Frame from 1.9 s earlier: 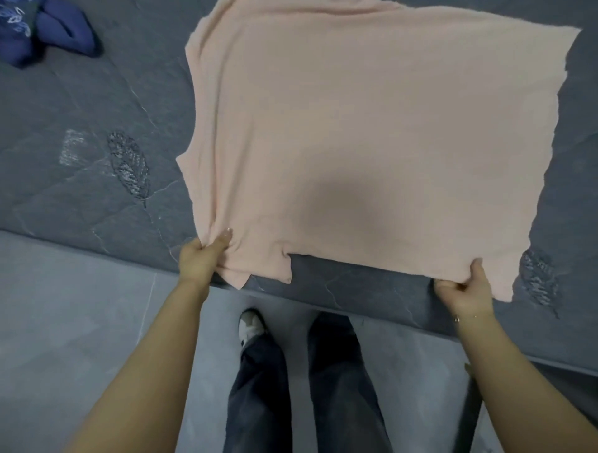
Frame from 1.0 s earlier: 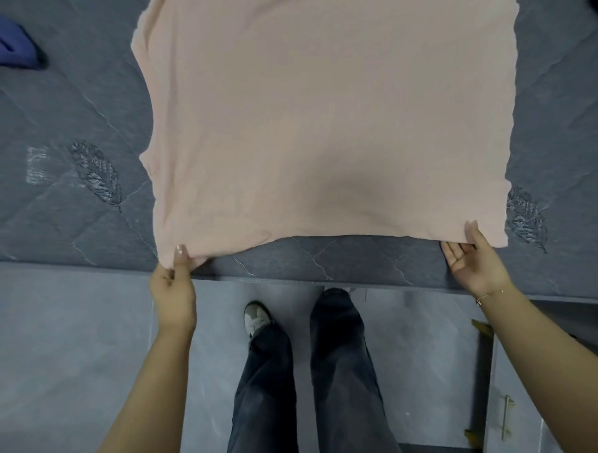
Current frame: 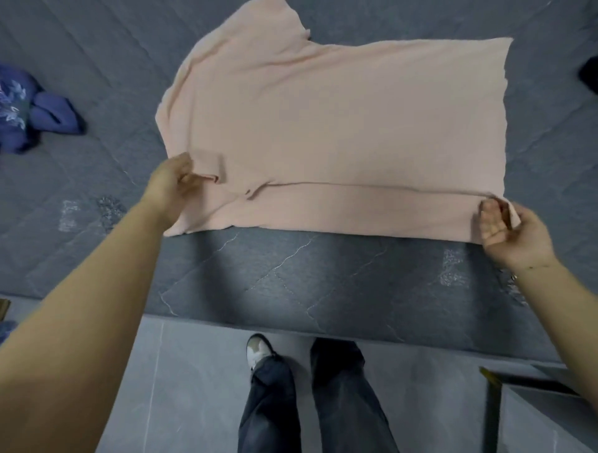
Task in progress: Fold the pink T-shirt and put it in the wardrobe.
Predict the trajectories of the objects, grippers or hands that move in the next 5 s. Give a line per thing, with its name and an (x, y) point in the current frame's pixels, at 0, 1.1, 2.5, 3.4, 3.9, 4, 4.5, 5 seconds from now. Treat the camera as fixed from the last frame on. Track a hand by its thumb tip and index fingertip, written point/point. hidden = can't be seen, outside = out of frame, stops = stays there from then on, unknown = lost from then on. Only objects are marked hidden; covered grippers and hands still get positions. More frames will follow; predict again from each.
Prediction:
pink T-shirt: (336, 135) (335, 170) (301, 182) (316, 180) stops
left hand: (189, 156)/(194, 158) (210, 246)/(211, 242) (207, 202)/(201, 201) (195, 227)/(188, 211) (203, 232)/(189, 222) (206, 227)/(189, 218) (211, 231)/(196, 208) (240, 237)/(247, 217)
right hand: (508, 205)/(498, 200) (496, 267)/(491, 263) (245, 239)/(240, 218) (265, 252)/(253, 245) (266, 268)/(267, 266) (275, 254)/(279, 255) (263, 235)/(282, 243) (262, 263)/(267, 236)

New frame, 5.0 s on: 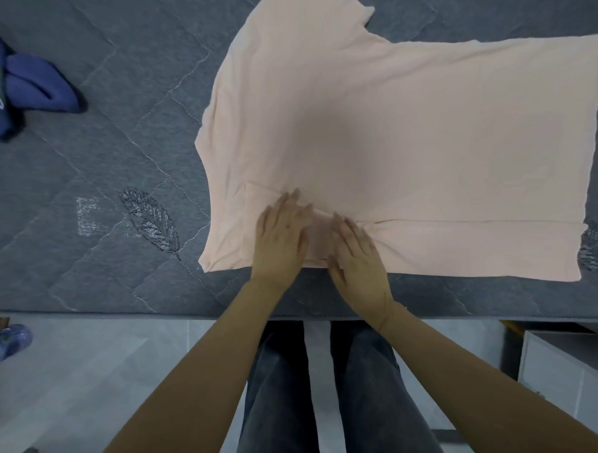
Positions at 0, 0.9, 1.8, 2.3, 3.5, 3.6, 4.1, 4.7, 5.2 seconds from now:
pink T-shirt: (388, 154) (387, 151) (386, 150) (407, 149) (412, 183) (404, 192) (405, 195) (388, 195) (385, 197)
left hand: (304, 228)/(310, 203) (401, 224)/(386, 217) (417, 236)/(422, 203) (431, 124)/(425, 99) (387, 200)/(398, 196) (380, 210)/(394, 207) (430, 198)/(439, 174) (437, 193)/(440, 156) (329, 93)/(306, 77)
right hand: (332, 254)/(334, 223) (550, 235)/(547, 229) (491, 224)/(496, 196) (547, 145)/(546, 122) outside/(595, 217) outside/(587, 227) (515, 199)/(516, 169) (557, 166)/(590, 150) (363, 157)/(367, 183)

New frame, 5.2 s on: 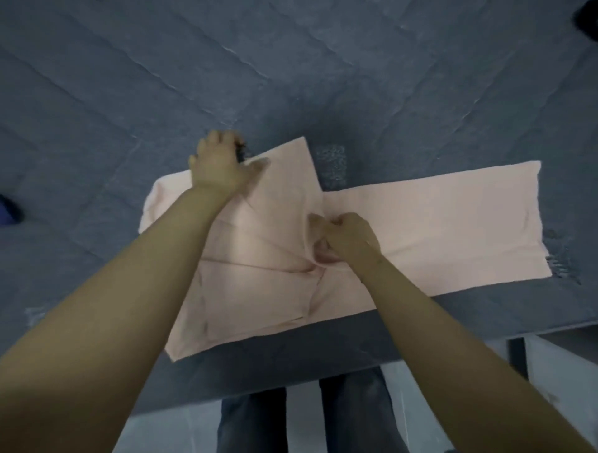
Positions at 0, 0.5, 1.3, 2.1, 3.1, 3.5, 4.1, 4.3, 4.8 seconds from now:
pink T-shirt: (341, 248) (303, 257) (316, 266) (341, 253) (361, 248) (396, 255) (436, 268) (440, 274) (276, 271)
left hand: (263, 159)/(240, 146) (222, 211)/(211, 228) (191, 246)/(180, 263) (159, 235)/(134, 205) (345, 239)/(339, 195) (477, 182)/(466, 162) (549, 169)/(540, 173) (548, 172)/(539, 174) (181, 236)/(202, 232)
right hand: (310, 214)/(321, 235) (296, 239)/(307, 246) (288, 213)/(295, 220) (308, 276)/(300, 246) (408, 271)/(414, 242) (521, 273)/(513, 276) (559, 262)/(558, 255) (592, 284)/(593, 286) (227, 360)/(225, 361)

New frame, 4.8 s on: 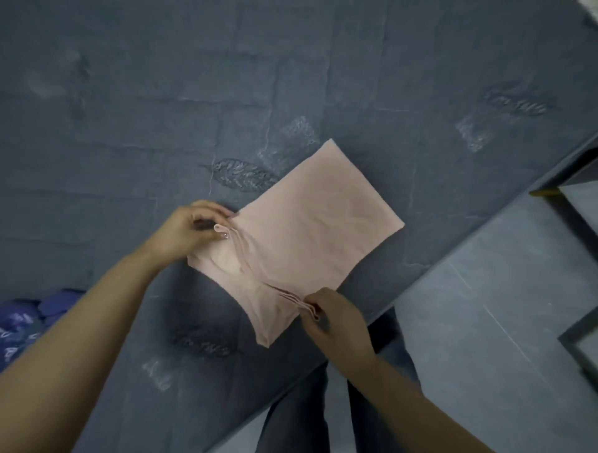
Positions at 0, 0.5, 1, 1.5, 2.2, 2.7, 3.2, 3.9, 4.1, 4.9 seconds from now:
pink T-shirt: (304, 234) (292, 241) (288, 242) (290, 236) (288, 301) (300, 250) (299, 259) (298, 261) (299, 262) hidden
left hand: (221, 240)/(234, 226) (209, 253)/(209, 247) (209, 238)/(204, 241) (210, 244)/(203, 244) (155, 188)/(178, 188) (255, 338)/(250, 337) (245, 350)/(241, 353) (258, 193)/(264, 197) (258, 197)/(263, 198) unknown
right hand: (302, 310)/(302, 312) (286, 338)/(272, 314) (270, 330)/(265, 325) (269, 316)/(261, 303) (363, 175)/(353, 184) (349, 330)/(355, 333) (354, 345)/(358, 347) (332, 195)/(326, 196) (336, 198)/(331, 196) unknown

